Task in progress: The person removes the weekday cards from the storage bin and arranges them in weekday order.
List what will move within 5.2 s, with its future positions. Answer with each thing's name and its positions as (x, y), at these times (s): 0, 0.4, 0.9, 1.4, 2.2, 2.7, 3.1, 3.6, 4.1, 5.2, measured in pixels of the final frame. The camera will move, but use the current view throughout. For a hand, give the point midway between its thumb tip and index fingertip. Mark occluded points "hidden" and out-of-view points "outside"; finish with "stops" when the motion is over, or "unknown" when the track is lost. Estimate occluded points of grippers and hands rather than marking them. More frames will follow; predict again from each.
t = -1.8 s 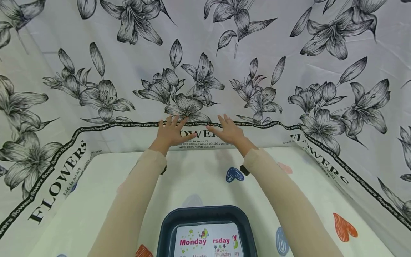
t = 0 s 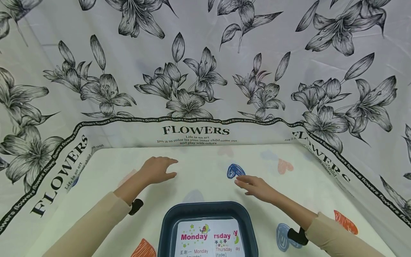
Monday flashcard: (194, 242) (194, 242) (194, 242) (194, 242) (194, 242) (194, 242) (202, 243) (202, 243) (199, 242) (199, 202)
left hand: (171, 169) (171, 178) (172, 184) (182, 197) (201, 225) (202, 237) (198, 243) (193, 244) (194, 246) (198, 203)
right hand: (233, 182) (233, 195) (235, 207) (237, 214) stops

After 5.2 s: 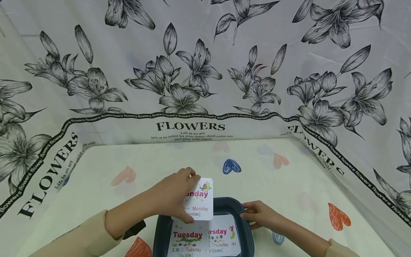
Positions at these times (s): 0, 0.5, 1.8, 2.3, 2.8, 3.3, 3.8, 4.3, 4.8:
Monday flashcard: (194, 201) (194, 186) (206, 159) stops
left hand: (193, 202) (190, 187) (201, 159) (206, 159) (205, 159) (207, 157) (207, 155) (200, 162) (187, 171)

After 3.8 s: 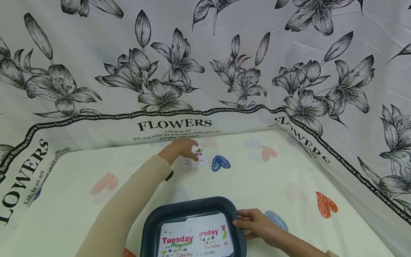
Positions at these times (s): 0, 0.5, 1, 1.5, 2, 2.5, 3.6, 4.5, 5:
Tuesday flashcard: (178, 243) (178, 243) (178, 243) (178, 243) (178, 243) (178, 243) (184, 246) (183, 244) (174, 222)
left hand: (193, 154) (186, 163) (172, 174) (176, 186) (183, 206) (183, 237) (186, 249) (186, 246) (176, 223)

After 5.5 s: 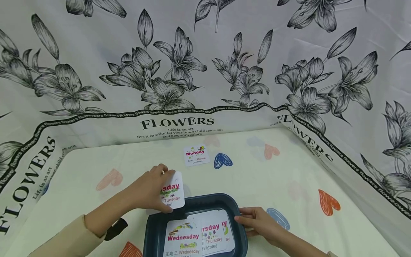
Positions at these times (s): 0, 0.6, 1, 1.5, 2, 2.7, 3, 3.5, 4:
Tuesday flashcard: (168, 191) (165, 167) (167, 162) stops
left hand: (168, 192) (166, 167) (167, 162) (165, 158) (167, 159) (166, 159) (166, 159) (164, 153) (172, 163)

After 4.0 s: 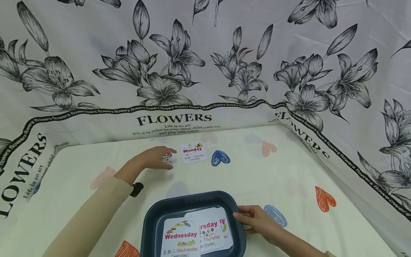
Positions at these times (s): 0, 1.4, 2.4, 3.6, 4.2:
left hand: (169, 161) (177, 181) (188, 226) (187, 242) (187, 244)

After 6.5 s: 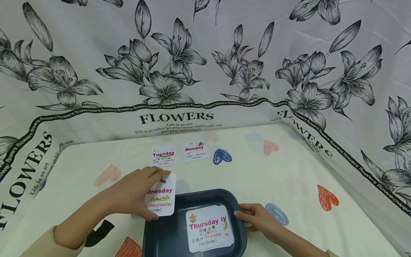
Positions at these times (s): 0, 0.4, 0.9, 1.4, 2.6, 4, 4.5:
Wednesday flashcard: (156, 195) (136, 185) (130, 181) (132, 173) (133, 160) (136, 160) hidden
left hand: (159, 197) (140, 187) (131, 182) (133, 174) (135, 160) (143, 158) (150, 161)

